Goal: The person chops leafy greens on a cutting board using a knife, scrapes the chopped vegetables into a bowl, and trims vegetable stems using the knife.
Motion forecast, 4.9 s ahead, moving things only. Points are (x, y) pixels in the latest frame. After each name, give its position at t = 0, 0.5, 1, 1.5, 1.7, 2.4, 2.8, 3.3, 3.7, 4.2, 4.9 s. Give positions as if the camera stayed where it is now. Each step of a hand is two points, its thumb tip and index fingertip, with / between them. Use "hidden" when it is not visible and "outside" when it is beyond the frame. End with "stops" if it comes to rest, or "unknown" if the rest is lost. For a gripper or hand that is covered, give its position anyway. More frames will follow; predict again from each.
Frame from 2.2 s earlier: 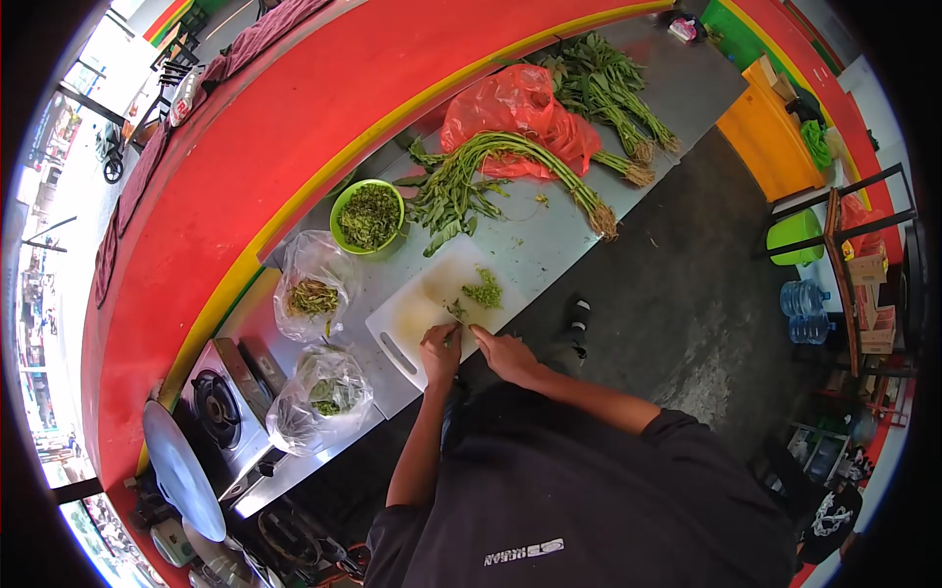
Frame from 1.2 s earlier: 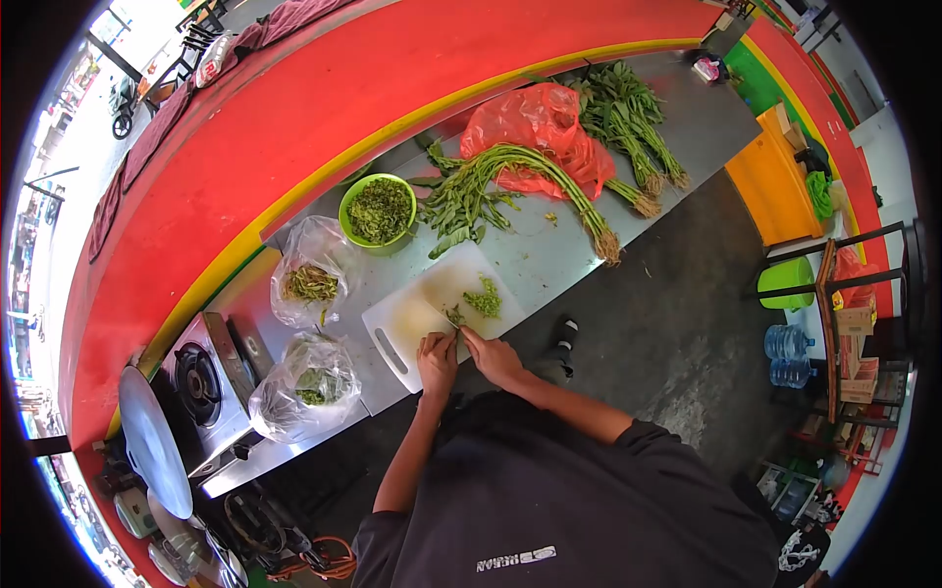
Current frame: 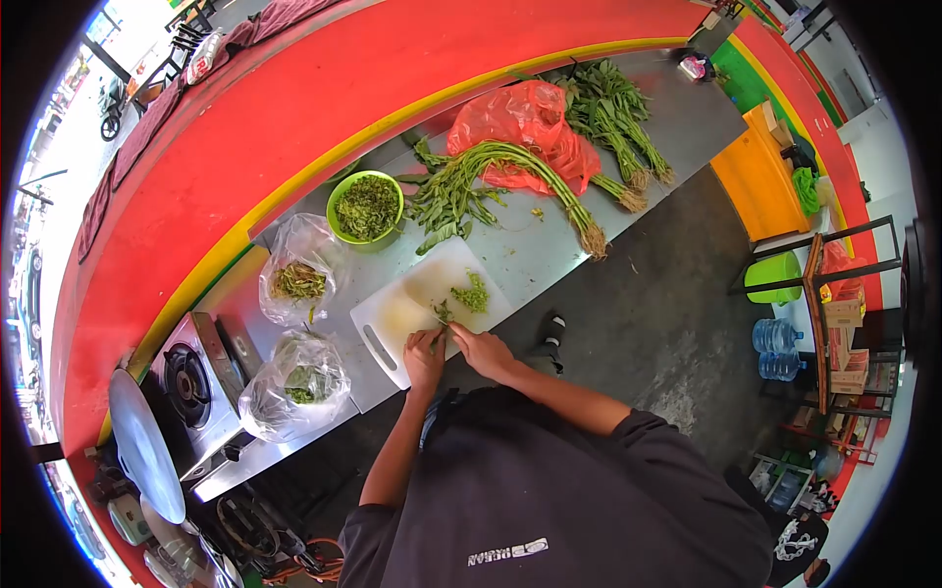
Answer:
kitchen knife: (437, 316) (435, 319) (442, 328) (444, 332) (439, 328) (442, 330) (439, 328) (444, 334) (437, 330) (435, 329) (440, 334)
right hand: (456, 339)/(451, 323) (455, 341)/(450, 322) (459, 346)/(474, 349) (461, 349)/(477, 350) (452, 340)/(469, 344) (458, 347)/(474, 353) (451, 343)/(467, 346) (457, 350)/(474, 352) (450, 344)/(465, 346) (448, 343)/(463, 344) (456, 352)/(472, 355)

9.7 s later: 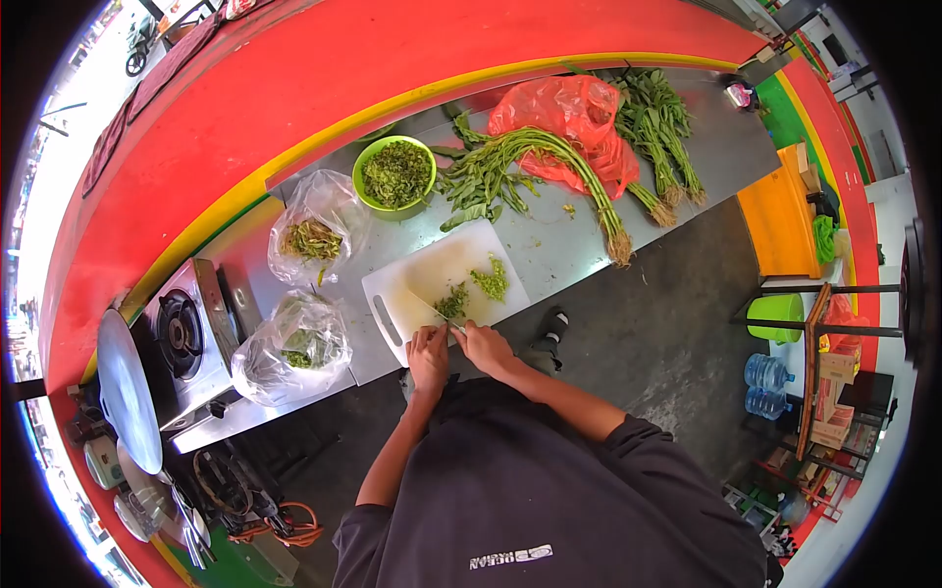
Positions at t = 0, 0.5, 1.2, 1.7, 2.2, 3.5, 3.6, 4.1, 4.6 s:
kitchen knife: (440, 315) (439, 315) (436, 311) (441, 315) (445, 314) (453, 307) (458, 302) (489, 293) (495, 305)
left hand: (445, 336)/(445, 325) (441, 332)/(442, 323) (439, 329)/(437, 325) (440, 336)/(440, 328) (442, 338)/(443, 326) (417, 337)/(408, 324) (394, 341)/(377, 336) (391, 340)/(380, 342) (413, 332)/(416, 333)
right hand: (454, 331)/(471, 336) (456, 332)/(473, 337) (459, 341)/(476, 346) (457, 334)/(475, 337) (465, 339)/(483, 344) (472, 332)/(490, 337) (476, 328)/(492, 334) (498, 315)/(509, 324) (512, 323)/(520, 332)

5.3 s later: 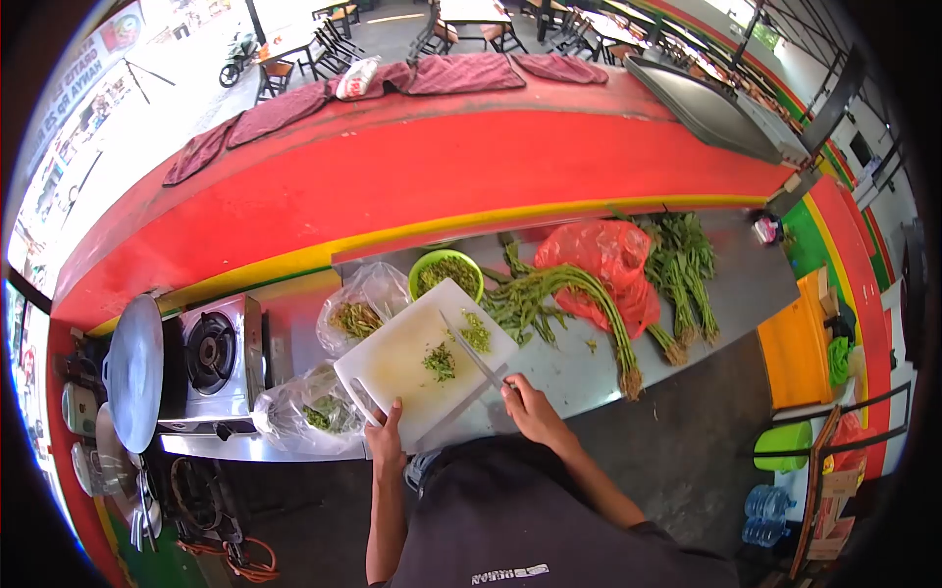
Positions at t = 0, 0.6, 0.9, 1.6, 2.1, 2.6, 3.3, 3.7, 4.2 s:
kitchen knife: (474, 356) (419, 354) (430, 312) (414, 298) (437, 275) (442, 309) (456, 289) stops
white cutting board: (427, 362) (405, 337) (401, 336) (384, 333) (377, 336) (362, 344) (326, 370) (348, 362) (352, 359)
chopped dark green leaves: (439, 362) (423, 331) (435, 303) (420, 287) hidden hidden hidden hidden hidden
pile of chopped light green stems: (474, 332) (445, 302) (442, 296) (426, 285) hidden hidden hidden hidden hidden
left hand: (397, 401)/(399, 397) (379, 377)/(393, 382) (376, 376)/(390, 378) (369, 369)/(379, 368) (357, 378)/(373, 382) (338, 387)/(350, 388) (311, 418)/(319, 410) (327, 407)/(338, 402) (328, 402)/(339, 400)
right hand: (504, 391)/(507, 386) (458, 377)/(459, 369) (459, 331)/(462, 326) (443, 314)/(445, 311) (464, 292)/(466, 294) (467, 321)/(467, 320) (482, 301)/(486, 300) stops

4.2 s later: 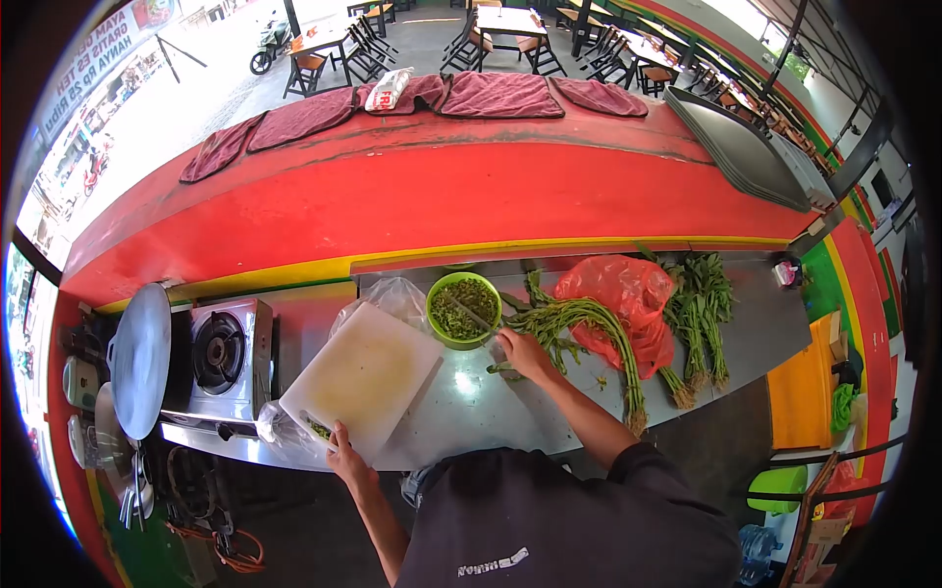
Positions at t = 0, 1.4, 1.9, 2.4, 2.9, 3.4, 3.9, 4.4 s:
kitchen knife: (475, 318) (551, 398) (541, 421) (555, 425) (668, 398) (659, 382) (654, 381) (663, 382)
white cutting board: (362, 381) (461, 419) (467, 420) stops
single water spinach stalk: hidden hidden hidden hidden hidden hidden (641, 373) (623, 382)
left hand: (335, 424)/(346, 421) (417, 430)/(420, 440) (447, 466)/(396, 430) (451, 476)/(412, 433) (562, 423)/(556, 415) (638, 405)/(627, 406) (651, 416)/(647, 410) (642, 442)/(636, 424)
right hand: (497, 339)/(500, 336) (543, 430)/(545, 442) (535, 449)/(547, 441) (545, 454)/(551, 454) (651, 417)/(650, 418) (651, 410)/(653, 411) (643, 407)/(648, 413) (649, 419)/(642, 425)

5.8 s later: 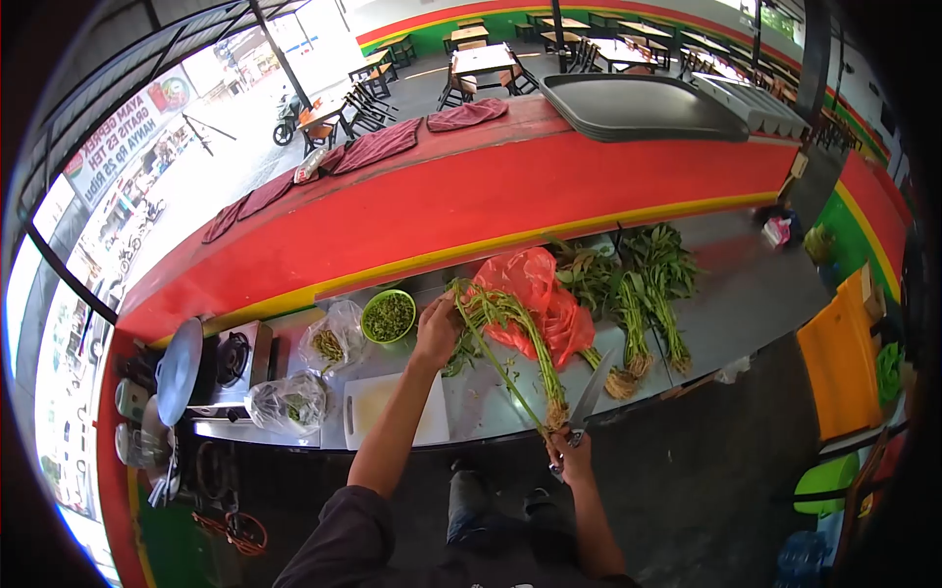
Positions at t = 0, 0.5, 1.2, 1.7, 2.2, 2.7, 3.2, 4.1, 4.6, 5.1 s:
kitchen knife: (589, 397) (589, 417) (534, 376) (542, 366) (533, 374) (496, 399) (415, 440) (413, 438) (402, 397) (409, 391)
single water spinach stalk: (500, 367) (467, 374) (365, 388) (281, 367) (346, 393) (339, 422) (346, 424) (344, 425) stops
left hand: (447, 296)/(460, 291) (437, 303)/(452, 298) (377, 339)/(393, 341) (279, 322)/(295, 318) (336, 393)/(337, 391) (388, 432)/(382, 414) (396, 423)/(401, 418) stops
right hand: (553, 436)/(559, 436) (546, 447)/(549, 451) (529, 395)/(544, 394) (535, 386)/(549, 387) (525, 396)/(533, 403) (485, 426)/(492, 436) (420, 474)/(425, 462) (418, 468)/(424, 453) (409, 425)/(418, 416) (407, 417)/(418, 414)

